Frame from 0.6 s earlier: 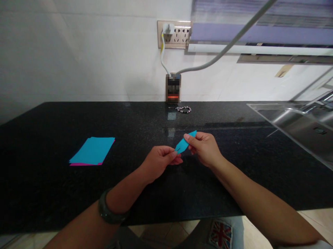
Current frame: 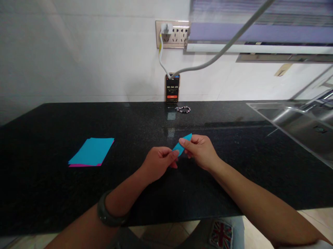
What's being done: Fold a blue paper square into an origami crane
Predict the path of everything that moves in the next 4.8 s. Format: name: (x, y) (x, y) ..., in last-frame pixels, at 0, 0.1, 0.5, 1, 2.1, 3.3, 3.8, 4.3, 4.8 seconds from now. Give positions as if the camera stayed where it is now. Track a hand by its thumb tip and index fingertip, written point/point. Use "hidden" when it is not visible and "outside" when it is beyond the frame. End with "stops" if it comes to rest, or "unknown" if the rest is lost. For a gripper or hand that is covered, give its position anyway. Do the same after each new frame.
folded blue origami paper: (181, 146) (180, 146) (179, 150) (173, 144) (175, 147) (173, 144) (173, 145) (171, 144) (176, 148)
left hand: (180, 153)/(179, 161) (180, 153)/(181, 157) (181, 154)/(181, 159) (175, 148)/(178, 148) (175, 150)/(172, 146) (174, 149)/(168, 141) (173, 148)/(167, 139) (173, 145)/(174, 147) (177, 150)/(177, 151)
right hand: (179, 141)/(182, 150) (177, 145)/(180, 152) (183, 138)/(182, 152) (175, 147)/(177, 148) (177, 149)/(177, 146) (177, 148)/(178, 151) (175, 149)/(176, 149) stops

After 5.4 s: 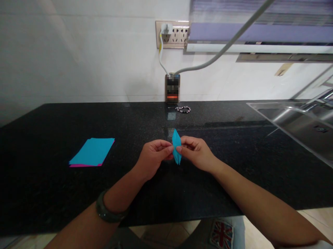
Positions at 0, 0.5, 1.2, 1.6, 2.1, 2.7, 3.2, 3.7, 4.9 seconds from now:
left hand: (175, 148)/(174, 147) (174, 149)/(173, 144) (173, 146)/(175, 146) (173, 146)/(173, 144) (175, 151)/(174, 146) (177, 149)/(178, 151) (178, 152)/(175, 161) (174, 145)/(174, 153) (175, 149)/(174, 148)
right hand: (176, 149)/(176, 149) (177, 152)/(177, 147) (181, 148)/(178, 149) (177, 147)/(175, 144) (175, 147)/(177, 149) (176, 146)/(180, 151) (176, 145)/(180, 153) (179, 142)/(182, 151) (179, 148)/(180, 152)

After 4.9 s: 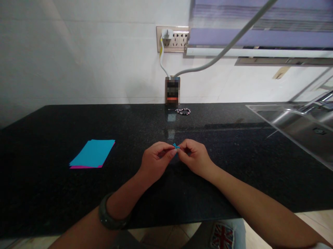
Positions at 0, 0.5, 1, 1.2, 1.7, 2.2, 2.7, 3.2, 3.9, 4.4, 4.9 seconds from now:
left hand: (175, 151)/(175, 150) (172, 150)/(175, 151) (172, 151)/(174, 150) (172, 150)/(171, 148) (174, 150)/(171, 142) (173, 149)/(172, 151) (176, 152)/(173, 157) (172, 148)/(171, 155) (171, 149)/(168, 156) (169, 147)/(165, 156) (172, 150)/(167, 159)
right hand: (179, 151)/(181, 154) (179, 152)/(175, 145) (179, 150)/(177, 149) (179, 149)/(176, 149) (175, 150)/(176, 150) (173, 155)/(174, 154) (173, 157)/(180, 163) (175, 153)/(179, 163) (175, 154)/(180, 164) (175, 153)/(181, 162) (174, 154)/(181, 161)

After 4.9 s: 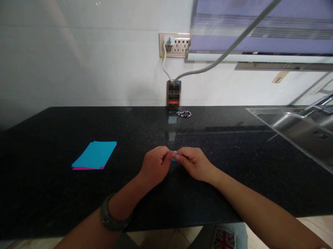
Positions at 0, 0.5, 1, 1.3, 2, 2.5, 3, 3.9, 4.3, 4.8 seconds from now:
folded blue origami paper: (174, 156) (174, 154) (173, 151) (172, 153) (177, 149) stops
left hand: (174, 152)/(168, 162) (173, 151)/(169, 160) (173, 150)/(170, 159) (170, 147)/(170, 155) (176, 151)/(173, 159) (173, 149)/(173, 155) (173, 149)/(173, 158) (175, 153)/(174, 156) (176, 153)/(176, 156) (176, 155)/(174, 150)
right hand: (176, 157)/(182, 164) (177, 154)/(181, 161) (177, 153)/(180, 161) (176, 154)/(179, 162) (180, 148)/(180, 150) (179, 149)/(181, 155) (178, 152)/(178, 153) (178, 152)/(179, 148) (178, 153)/(179, 150) (179, 151)/(180, 153)

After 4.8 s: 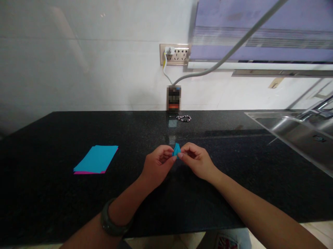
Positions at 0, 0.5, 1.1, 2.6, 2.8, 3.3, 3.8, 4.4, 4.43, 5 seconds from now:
folded blue origami paper: (176, 150) (177, 152) (176, 152) (176, 156) (177, 157) (178, 150) (174, 151) (176, 155) (176, 155) (176, 158)
left hand: (177, 159)/(175, 154) (179, 159)/(178, 154) (178, 159)/(175, 157) (177, 157)/(176, 161) (177, 158)/(177, 163) (178, 157)/(179, 151) (177, 156)/(180, 153) (177, 157)/(173, 151) (177, 157)/(173, 151) (178, 160)/(174, 156)

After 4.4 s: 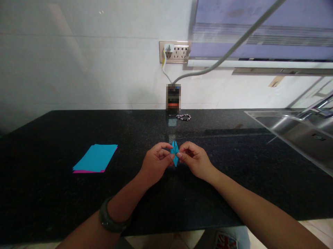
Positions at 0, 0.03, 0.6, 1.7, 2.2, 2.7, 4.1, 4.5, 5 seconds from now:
left hand: (176, 156)/(172, 149) (176, 156)/(173, 150) (177, 158)/(173, 154) (176, 157)/(174, 152) (175, 156)/(172, 154) (175, 155)/(172, 147) (176, 155)/(177, 162) (173, 151)/(176, 156) (172, 151)/(175, 153)

